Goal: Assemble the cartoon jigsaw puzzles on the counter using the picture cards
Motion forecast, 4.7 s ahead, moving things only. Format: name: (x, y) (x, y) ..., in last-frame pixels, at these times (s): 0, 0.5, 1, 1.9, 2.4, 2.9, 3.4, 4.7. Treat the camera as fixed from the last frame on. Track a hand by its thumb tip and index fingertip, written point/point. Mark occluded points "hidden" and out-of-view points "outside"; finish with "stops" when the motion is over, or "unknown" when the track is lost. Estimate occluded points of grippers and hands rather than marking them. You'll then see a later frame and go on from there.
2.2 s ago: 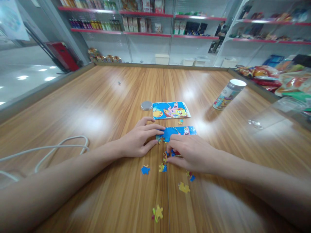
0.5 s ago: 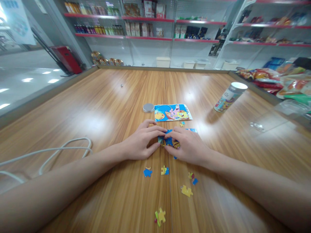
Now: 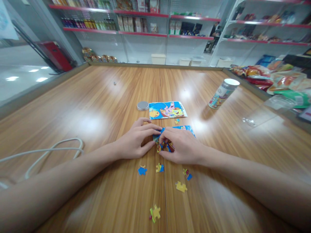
blue and orange puzzle piece: (159, 148) (158, 152) (159, 154) (153, 160) (154, 158) (162, 154) (162, 149) (150, 162)
red, yellow and blue puzzle piece: (188, 174) (188, 174) (188, 174) (173, 170) (176, 173) stops
left hand: (154, 143)/(163, 136) (154, 143)/(163, 135) (153, 153)/(160, 153) (149, 152)/(158, 158) (154, 139)/(161, 139) (155, 140)/(162, 139) (154, 141)/(162, 139) (154, 152)/(163, 150)
right hand: (162, 151)/(162, 144) (163, 150)/(169, 153) (189, 178)/(187, 169) (176, 174)/(174, 168) (154, 162)/(155, 155) (165, 156)/(164, 152) (164, 153)/(164, 147) (174, 166)/(176, 158)

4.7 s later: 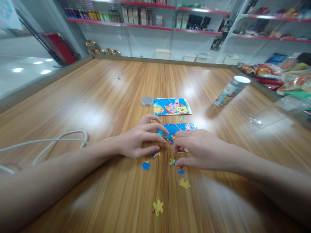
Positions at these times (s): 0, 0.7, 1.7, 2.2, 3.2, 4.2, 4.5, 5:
mostly blue puzzle piece: (146, 165) (146, 165) (146, 165) (148, 173) (152, 190) (178, 152) (177, 155) (173, 151)
red, yellow and blue puzzle piece: (180, 170) (180, 170) (185, 170) (183, 161) hidden (186, 178) stops
left hand: (158, 148)/(167, 146) (157, 154)/(164, 155) (157, 140)/(166, 139) (158, 163)/(167, 165) (157, 134)/(164, 134) (169, 155)/(170, 153) (178, 164)/(176, 153) (170, 153)/(170, 149)
right hand: (177, 163)/(179, 155) (185, 156)/(186, 159) (188, 173)/(189, 171) (185, 165)/(179, 159) (149, 198)/(157, 188) (180, 146)/(172, 141) stops

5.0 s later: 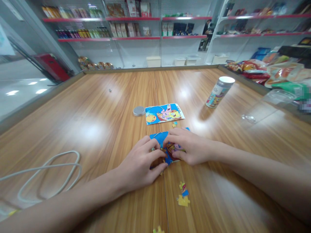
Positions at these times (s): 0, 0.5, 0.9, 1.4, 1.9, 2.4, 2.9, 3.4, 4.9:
left hand: (165, 163)/(166, 159) (166, 163)/(168, 159) (166, 162)/(163, 166) (167, 162)/(170, 165) (168, 163)/(169, 164) (165, 163)/(168, 165) (165, 163)/(170, 166) (151, 141)/(157, 141) (156, 166)/(149, 155)
right hand: (174, 154)/(167, 150) (174, 154)/(166, 149) (174, 154)/(166, 150) (174, 154)/(168, 151) (174, 154)/(168, 151) (173, 154)/(166, 149) (173, 153)/(166, 147) (175, 149)/(168, 143) (175, 151)/(177, 154)

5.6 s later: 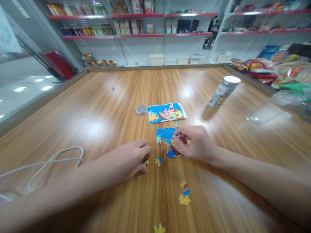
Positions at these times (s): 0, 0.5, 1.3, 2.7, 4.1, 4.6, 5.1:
blue and orange puzzle piece: (146, 162) (161, 142) (165, 142) hidden (167, 150) stops
left hand: (144, 166)/(143, 165) (161, 146)/(161, 143) (165, 144)/(163, 140) (165, 164)/(172, 159) (154, 142)/(162, 139) (159, 154)/(169, 151) (153, 142)/(161, 136)
right hand: (176, 138)/(178, 141) (163, 146)/(164, 146) (165, 140)/(162, 139) (169, 143)/(167, 146) (177, 141)/(171, 139) (170, 147)/(167, 135) (180, 179)/(178, 168)

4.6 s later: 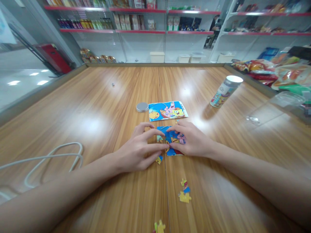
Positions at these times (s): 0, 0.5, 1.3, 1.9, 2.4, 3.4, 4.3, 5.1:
yellow and blue puzzle piece: (159, 160) (159, 160) (159, 160) (159, 160) (159, 160) (159, 160) (155, 155) (158, 152)
red, yellow and blue puzzle piece: (186, 186) (186, 186) (173, 163) (163, 142) (170, 145) (167, 142) hidden hidden
left hand: (159, 152)/(170, 149) (154, 139)/(162, 134) (154, 140)/(162, 137) (155, 141)/(162, 136) (154, 141)/(162, 137) (157, 163)/(171, 163) (154, 156)/(162, 156) (158, 154)/(158, 152)
right hand: (171, 145)/(168, 133) (181, 176)/(179, 166) (177, 163)/(176, 166) (163, 145)/(166, 140) (171, 145)/(172, 141) (176, 152)/(168, 145) (180, 148)/(172, 147) (177, 152)/(168, 153)

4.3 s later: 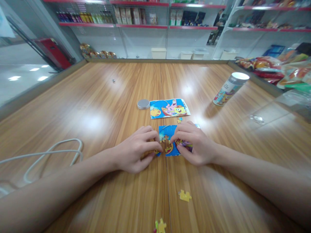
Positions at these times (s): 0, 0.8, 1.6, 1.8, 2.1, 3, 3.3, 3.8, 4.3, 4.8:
yellow and blue puzzle piece: (156, 153) (159, 150) (163, 151) (161, 151) (161, 152) (164, 153) (165, 152) stops
turquoise and yellow puzzle piece: (180, 120) (180, 120) (180, 120) (180, 120) (180, 120) (180, 120) (180, 120) (180, 119) (167, 134) (168, 139)
left hand: (155, 154)/(163, 154) (159, 153)/(159, 150) (162, 153)/(160, 151) (162, 153)/(161, 149) (161, 154)/(160, 151) (165, 156)/(163, 153) (165, 155)/(164, 152) (165, 152)/(171, 142) (166, 153)/(168, 131) (166, 153)/(167, 132)
right hand: (181, 147)/(173, 145) (178, 151)/(169, 152) (178, 153)/(171, 157) (178, 153)/(170, 157) (177, 154)/(171, 157) (176, 153)/(170, 156) (176, 151)/(172, 154) (179, 121)/(181, 120) (169, 133)/(168, 133) (169, 145)/(169, 142)

